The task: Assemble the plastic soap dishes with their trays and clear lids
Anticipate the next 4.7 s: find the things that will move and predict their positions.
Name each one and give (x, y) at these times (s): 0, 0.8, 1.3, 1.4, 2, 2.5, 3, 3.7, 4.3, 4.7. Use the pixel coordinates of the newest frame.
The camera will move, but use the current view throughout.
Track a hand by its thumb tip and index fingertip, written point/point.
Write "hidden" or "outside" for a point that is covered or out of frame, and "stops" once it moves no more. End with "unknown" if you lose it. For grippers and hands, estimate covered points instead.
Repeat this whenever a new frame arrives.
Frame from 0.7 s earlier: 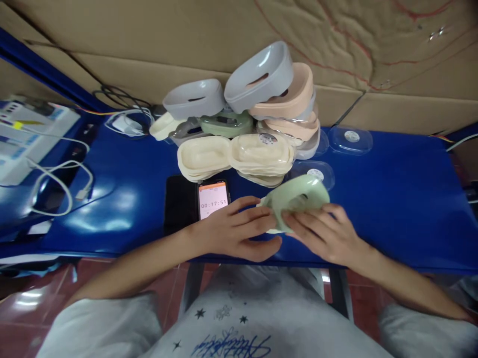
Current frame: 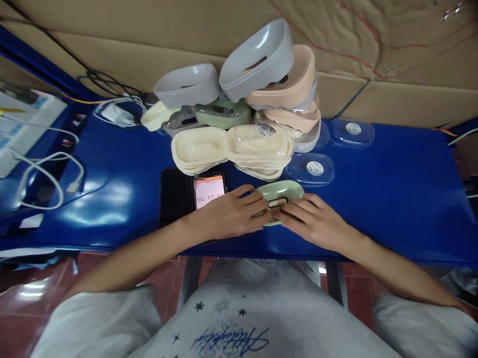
green soap dish: (279, 201) (276, 205) (276, 201) (277, 202) (275, 200) (277, 200) (293, 206) (392, 153) (421, 165) (421, 165)
clear lid with sticker: (311, 169) (310, 176) (280, 197) (281, 198) (277, 196) (278, 197) (295, 203) (395, 149) (425, 160) (425, 160)
grey slotted soap dish: (257, 61) (257, 61) (257, 61) (257, 61) (257, 61) (257, 61) (257, 61) (257, 61) (255, 62) (286, 118)
left hand: (264, 223)/(267, 214) (261, 220)/(276, 205) (264, 220)/(276, 200) (265, 220)/(275, 200) (264, 219)/(268, 201) (263, 219)/(266, 200) (267, 228)/(277, 208) (224, 154)/(230, 141) (229, 157)/(234, 146) (243, 187)/(246, 176)
right hand: (287, 219)/(274, 213) (315, 194)/(307, 170) (285, 223)/(276, 201) (284, 223)/(275, 201) (283, 220)/(272, 199) (306, 179)/(295, 154) (304, 224)/(296, 202) (367, 148)/(373, 127) (265, 84)/(257, 62) (311, 172)/(302, 156)

